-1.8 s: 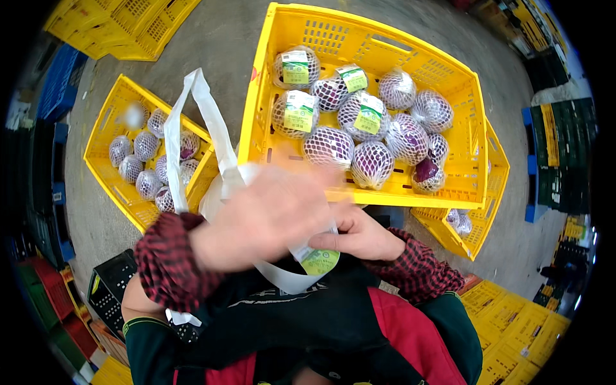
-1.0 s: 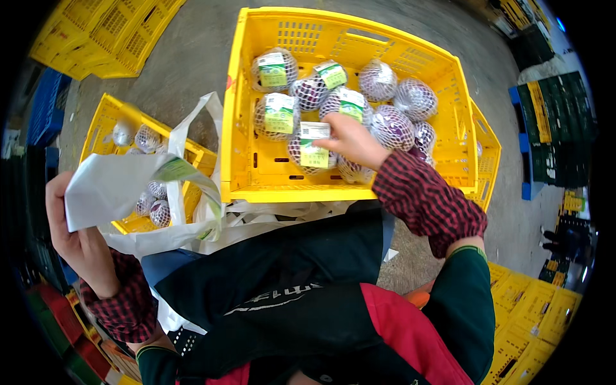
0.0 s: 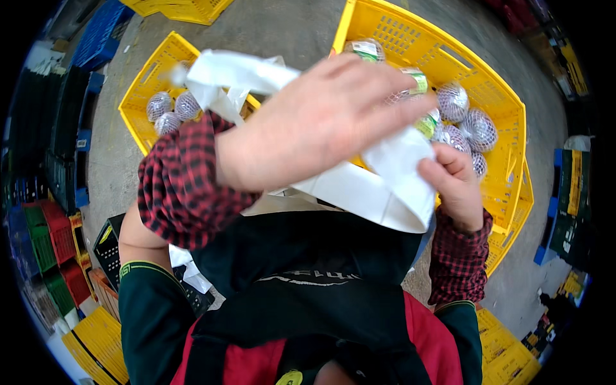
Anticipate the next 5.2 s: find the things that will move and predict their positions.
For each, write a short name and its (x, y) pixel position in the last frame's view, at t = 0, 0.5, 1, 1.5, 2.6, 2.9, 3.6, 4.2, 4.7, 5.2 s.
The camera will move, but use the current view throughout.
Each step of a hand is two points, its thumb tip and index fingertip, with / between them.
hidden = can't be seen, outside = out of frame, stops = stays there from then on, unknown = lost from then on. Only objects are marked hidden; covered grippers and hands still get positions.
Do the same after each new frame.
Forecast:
long white strip of label backing paper: (346, 173) (353, 211) (327, 204) (327, 197) (417, 218) (441, 214) (427, 197) (428, 215) (429, 194) (395, 194)
green and white label: hidden (385, 239) (434, 218) (416, 168) (431, 169) stops
green and white label: hidden hidden hidden hidden (471, 154) (456, 147) (470, 155) stops
green and white label: hidden hidden hidden hidden hidden hidden (451, 192) (489, 126) (496, 134) (496, 134)
left hand: (378, 122)/(416, 102) (362, 174)/(386, 163) (358, 227)/(365, 214) (403, 240)/(423, 233) (410, 195)/(414, 189) (421, 213)/(436, 210) (447, 165)/(452, 158) (429, 186)/(445, 183) (437, 173)/(441, 167) (403, 149)/(401, 144)
right hand: (421, 165)/(410, 165) (401, 234)/(397, 225) (458, 214)/(463, 206) (423, 178)/(426, 152) (483, 150)/(484, 148) (448, 157)/(460, 132) (457, 189)/(455, 165) (495, 128)/(501, 126) (469, 138)/(457, 128) (462, 134)/(454, 120)

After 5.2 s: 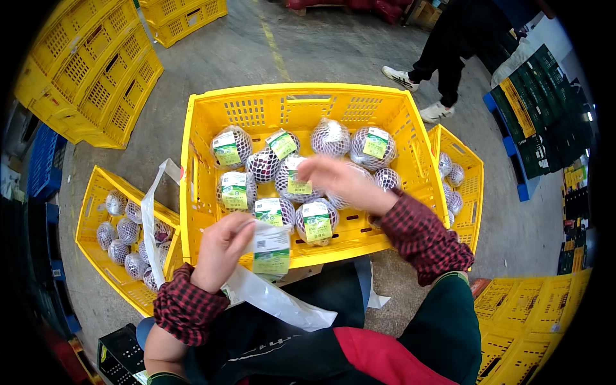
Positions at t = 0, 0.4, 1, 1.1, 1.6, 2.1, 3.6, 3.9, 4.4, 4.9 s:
long white strip of label backing paper: (265, 269) (271, 258) (258, 280) (252, 281) (271, 274) (263, 273) (242, 273) (249, 274) (252, 253) (221, 239)
green and white label: (271, 252) (330, 143) (325, 141) stops
left hand: (253, 229)/(253, 225) (243, 243)/(235, 243) (246, 252)/(249, 244) (234, 247)/(237, 237) (260, 241)/(263, 231) (254, 268)/(268, 256) (229, 244)/(233, 239) (237, 247)/(240, 240) (235, 237)/(244, 228) (204, 205)/(200, 203)
right hand: (306, 183)/(299, 173) (346, 129)/(348, 130) (319, 147)/(326, 124) (290, 186)/(280, 180) (289, 265)/(295, 220) (268, 263)/(256, 254) (403, 206)/(408, 200) (387, 203)/(401, 202) (370, 196)/(383, 188) (419, 159)/(428, 152)

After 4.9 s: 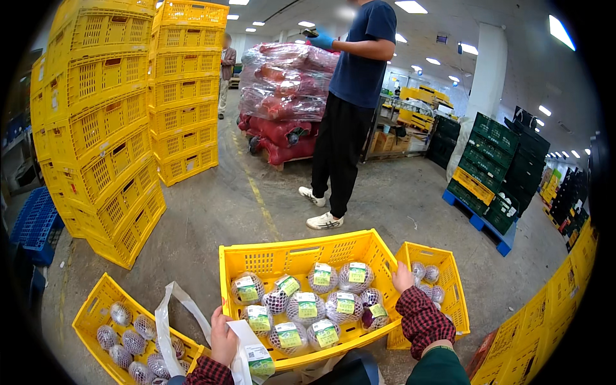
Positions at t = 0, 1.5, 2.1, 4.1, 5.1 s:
yellow plastic crate of netted red cabbages: (310, 300) (309, 300) (308, 299) (332, 303) hidden
long white strip of label backing paper: (250, 351) (243, 354) (241, 353) (234, 343) outside
left hand: (235, 326)/(232, 325) (229, 324)/(226, 321) (230, 323)/(226, 321) (224, 304)/(234, 300) outside
right hand: (392, 274)/(398, 266) (390, 275)/(397, 265) (390, 275)/(397, 265) (403, 288)/(403, 287) unknown

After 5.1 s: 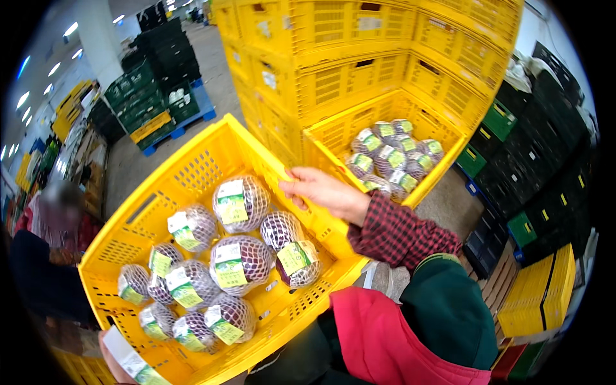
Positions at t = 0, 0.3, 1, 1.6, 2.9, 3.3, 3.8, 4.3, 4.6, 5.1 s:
yellow plastic crate of netted red cabbages: (217, 260) (226, 269) (216, 285) (163, 345) (79, 352) hidden hidden hidden hidden hidden
long white strip of label backing paper: (133, 358) (118, 353) (136, 358) (131, 373) (113, 370) (105, 332) (111, 326) (112, 320) (116, 325) (115, 310)
green and white label: hidden hidden hidden hidden (110, 366) (100, 330) (111, 276) (117, 295) (112, 295) (117, 282)
left hand: (106, 337)/(112, 333) (101, 331)/(101, 325) (104, 319)/(109, 323) (85, 340)/(85, 327) (106, 359)/(111, 363) (106, 331)/(103, 325) (110, 319)/(108, 313) (109, 315)/(108, 310) (113, 323)/(112, 318) (113, 307)/(114, 308)
right hand: (276, 186)/(279, 193) (307, 184)/(312, 190) (313, 195)/(323, 193) outside/(278, 382) (106, 362)/(106, 358) (102, 324)/(104, 323) (111, 270)/(113, 269) (117, 289)/(122, 288) (112, 290)/(117, 289) (119, 276)/(124, 277)

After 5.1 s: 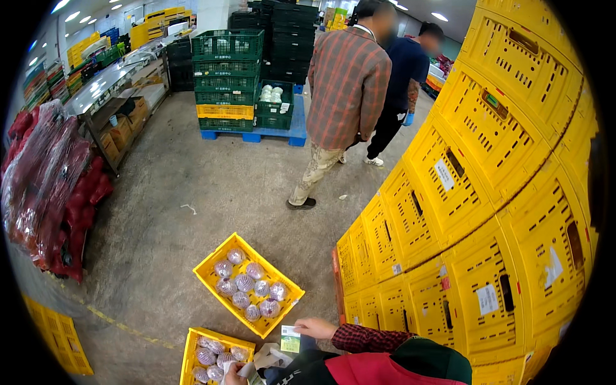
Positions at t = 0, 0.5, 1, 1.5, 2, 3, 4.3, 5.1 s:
long white strip of label backing paper: (250, 372) (282, 340) (267, 363) (267, 354) (257, 336) (260, 333) (265, 331) (261, 337)
green and white label: (290, 339) (316, 304) (318, 300) (276, 307) (268, 308) stops
left hand: (245, 366)/(243, 366) (285, 338)/(281, 337) (271, 369)/(268, 360) (290, 339)/(291, 337) (259, 321)/(258, 319) (242, 326)/(239, 321) (254, 323)/(254, 320) (252, 320)/(248, 314)
right hand: (295, 331)/(297, 330) (320, 297)/(321, 298) (321, 293)/(324, 292) (278, 303)/(281, 300) (272, 309)/(265, 301) (273, 286)/(273, 282) (263, 284)/(260, 277) (253, 319)/(251, 320)

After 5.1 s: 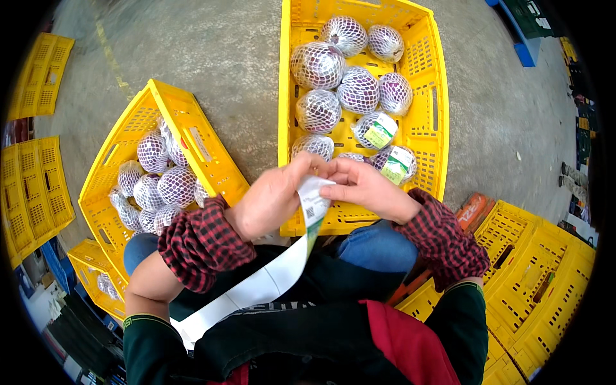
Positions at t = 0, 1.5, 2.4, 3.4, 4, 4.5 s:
long white strip of label backing paper: (289, 255) (262, 191) (260, 208) (295, 243) (269, 223) (261, 244)
green and white label: (314, 207) (323, 110) stops
green and white label: hidden (358, 101) (360, 86) (360, 86) (360, 86) hidden
green and white label: hidden hidden (266, 184) (396, 90) stops
green and white label: hidden hidden hidden hidden (300, 174) (316, 64)
left hand: (314, 190)/(323, 165) (256, 169)/(256, 174) (252, 127)/(257, 98) (287, 203)/(301, 190) (302, 165)/(299, 162) (256, 189)/(264, 179)
right hand: (322, 191)/(312, 182) (370, 102)/(371, 102) (282, 172)/(273, 170) (404, 94)/(415, 79) (315, 171)/(307, 157) (320, 66)/(334, 44)

